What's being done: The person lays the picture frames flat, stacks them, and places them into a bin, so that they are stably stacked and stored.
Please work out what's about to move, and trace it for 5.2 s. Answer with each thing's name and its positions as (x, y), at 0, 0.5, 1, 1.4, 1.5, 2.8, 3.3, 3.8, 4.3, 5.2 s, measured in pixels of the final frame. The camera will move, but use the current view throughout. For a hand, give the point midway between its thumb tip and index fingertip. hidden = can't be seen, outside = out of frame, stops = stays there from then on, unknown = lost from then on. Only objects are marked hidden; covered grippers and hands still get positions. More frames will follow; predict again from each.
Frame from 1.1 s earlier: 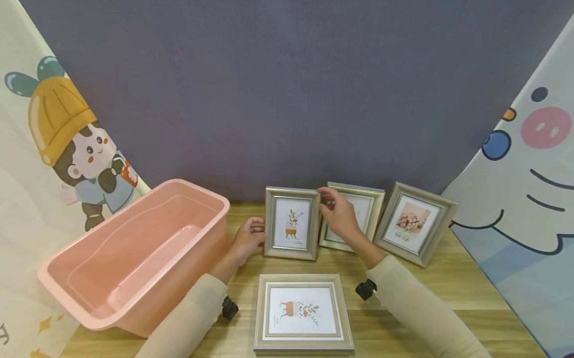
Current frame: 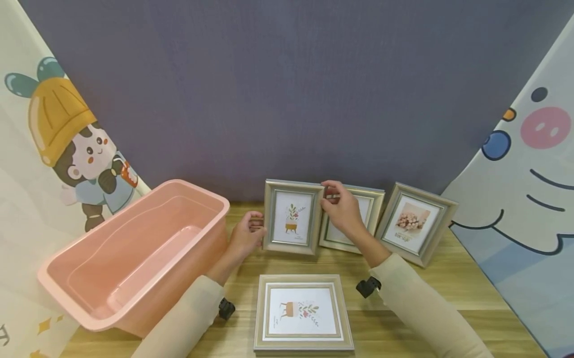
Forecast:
silver picture frame with potted flower print: (293, 218) (296, 216) (301, 217) (303, 218) (303, 219) (295, 231) (297, 235) (298, 237) (298, 237) (304, 234)
left hand: (266, 224) (268, 220) (272, 216) (274, 212) (276, 212) (284, 210) (289, 214) (290, 217) (290, 217) (281, 215)
right hand: (325, 193) (332, 195) (344, 206) (348, 216) (347, 220) (338, 247) (345, 226) (340, 223) (339, 227) (348, 225)

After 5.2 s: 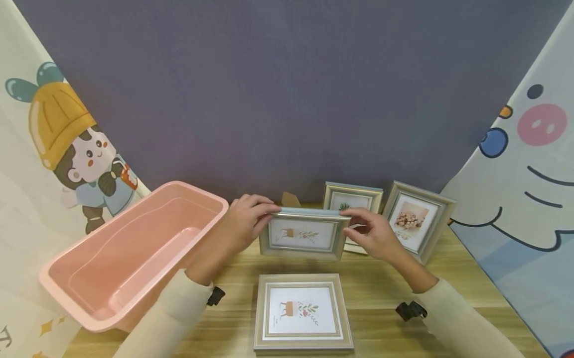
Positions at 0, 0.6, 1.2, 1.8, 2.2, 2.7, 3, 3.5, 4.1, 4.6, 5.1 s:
silver picture frame with potted flower print: (302, 234) (305, 236) (303, 242) (302, 246) (302, 245) (306, 240) (307, 239) (307, 238) (306, 241) (304, 250) (304, 269)
left hand: (279, 214) (270, 211) (268, 208) (268, 212) (268, 212) (270, 210) (272, 211) (271, 217) (270, 223) (269, 225) (268, 237)
right hand: (346, 224) (351, 227) (349, 232) (348, 233) (348, 232) (352, 230) (353, 229) (352, 228) (352, 228) (350, 231) (343, 240)

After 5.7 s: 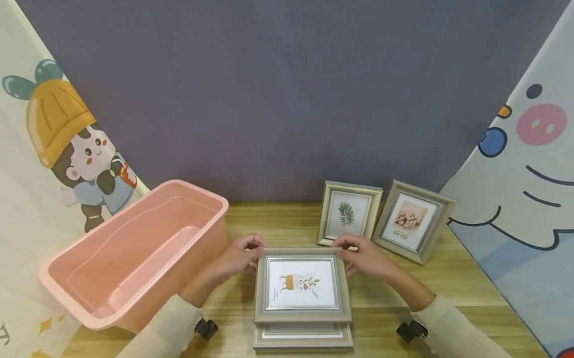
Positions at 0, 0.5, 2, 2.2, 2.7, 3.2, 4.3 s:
silver picture frame with potted flower print: (302, 284) (301, 292) (302, 303) stops
left hand: (267, 252) (267, 259) (268, 270) (268, 271) (268, 272) (269, 272) (293, 219)
right hand: (337, 253) (335, 260) (335, 272) (335, 272) (334, 272) (334, 273) (353, 231)

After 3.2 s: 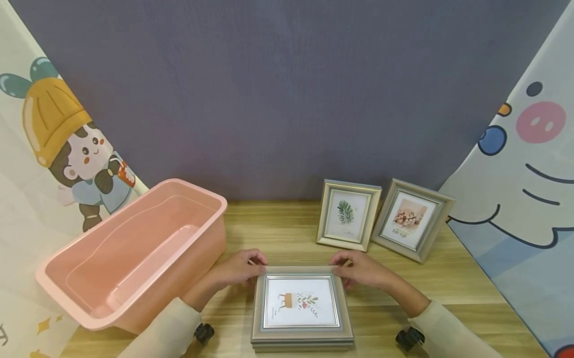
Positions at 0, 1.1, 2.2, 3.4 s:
left hand: (268, 271) (291, 218) (317, 199) (327, 200)
right hand: (333, 271) (352, 230) (385, 187) (379, 190)

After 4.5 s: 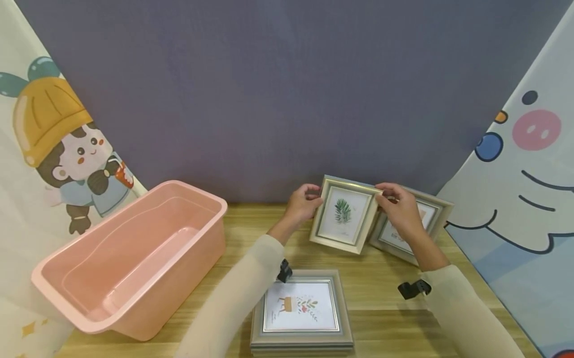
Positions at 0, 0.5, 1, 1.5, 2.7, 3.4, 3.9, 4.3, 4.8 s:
gold picture frame with green leaf print: (343, 215) (337, 215) (328, 218) (320, 220) (316, 221) (320, 219) (319, 220) (317, 224) (314, 231)
left hand: (325, 195) (323, 191) (327, 193) (336, 198) (332, 203) (296, 199) (286, 201) (282, 209) (278, 210)
right hand: (379, 191) (376, 201) (369, 215) (359, 214) (355, 214) (363, 213) (362, 213) (362, 217) (361, 223)

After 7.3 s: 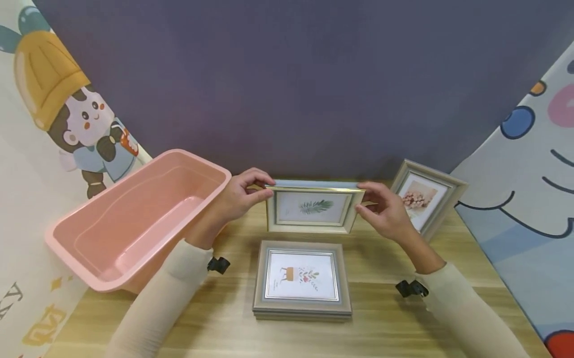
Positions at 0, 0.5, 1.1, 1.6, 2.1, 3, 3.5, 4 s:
gold picture frame with green leaf print: (312, 207) (312, 209) (310, 218) (305, 232) (302, 248) (302, 262) (303, 267) (302, 270)
left hand: (275, 189) (274, 188) (272, 190) (269, 199) (267, 215) (268, 229) (269, 236) (269, 239)
right hand: (361, 199) (362, 200) (359, 201) (352, 209) (344, 220) (340, 232) (340, 239) (338, 242)

